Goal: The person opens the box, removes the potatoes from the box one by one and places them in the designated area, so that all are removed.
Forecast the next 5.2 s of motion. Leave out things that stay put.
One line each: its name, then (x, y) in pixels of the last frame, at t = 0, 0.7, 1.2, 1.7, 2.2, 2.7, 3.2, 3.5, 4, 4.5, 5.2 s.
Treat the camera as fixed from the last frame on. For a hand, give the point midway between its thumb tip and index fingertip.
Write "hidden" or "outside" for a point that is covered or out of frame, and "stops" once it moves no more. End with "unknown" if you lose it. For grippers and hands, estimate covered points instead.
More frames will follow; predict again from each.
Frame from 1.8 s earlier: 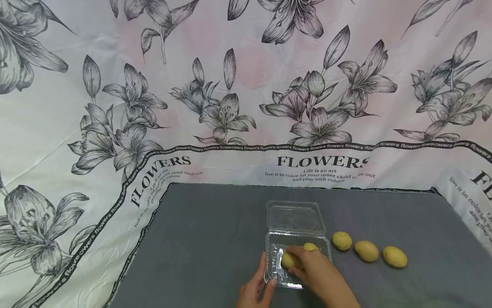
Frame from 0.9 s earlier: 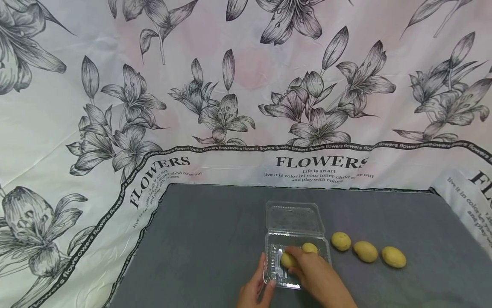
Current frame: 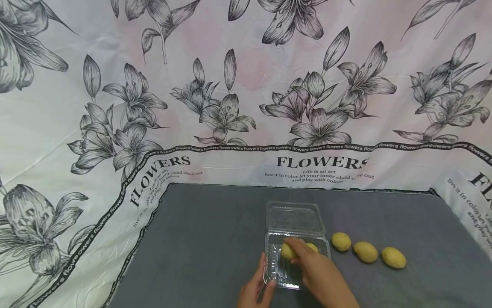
oval yellow potato: (290, 251) (301, 245) (309, 245) (318, 244) (325, 245) (332, 245) (338, 248) (341, 250) (343, 254) (344, 259) (347, 264)
right hand: (292, 249) (304, 242) (314, 242) (321, 242) (328, 241) (335, 242) (342, 245) (345, 248) (346, 252) (347, 256) (346, 262)

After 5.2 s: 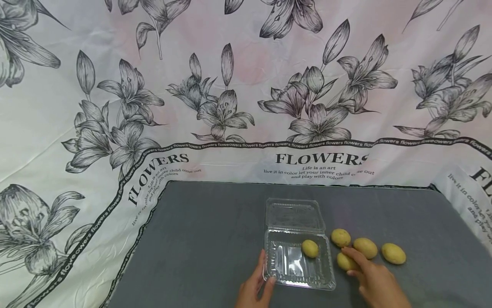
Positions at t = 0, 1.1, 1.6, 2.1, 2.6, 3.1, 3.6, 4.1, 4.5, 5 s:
small yellow potato: (310, 248) (310, 248) (310, 248) (310, 248) (310, 248) (309, 248) (309, 246) (308, 247) (307, 251) (297, 258)
right hand: (346, 259) (344, 264) (342, 261) (329, 249) (309, 248) (308, 249) (306, 248) (308, 247) (305, 249) (295, 258)

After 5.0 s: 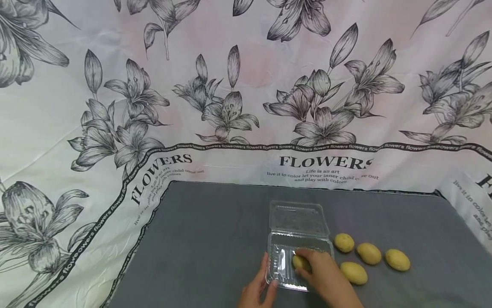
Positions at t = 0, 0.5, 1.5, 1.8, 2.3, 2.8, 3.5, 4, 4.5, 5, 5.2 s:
small yellow potato: (300, 262) (300, 262) (301, 259) (304, 256) (313, 254) (324, 253) (343, 255) (355, 257) (369, 261) (378, 265) (382, 269)
right hand: (298, 261) (298, 262) (300, 258) (303, 255) (312, 252) (323, 250) (342, 253) (353, 251) (369, 258) (375, 259) (379, 264)

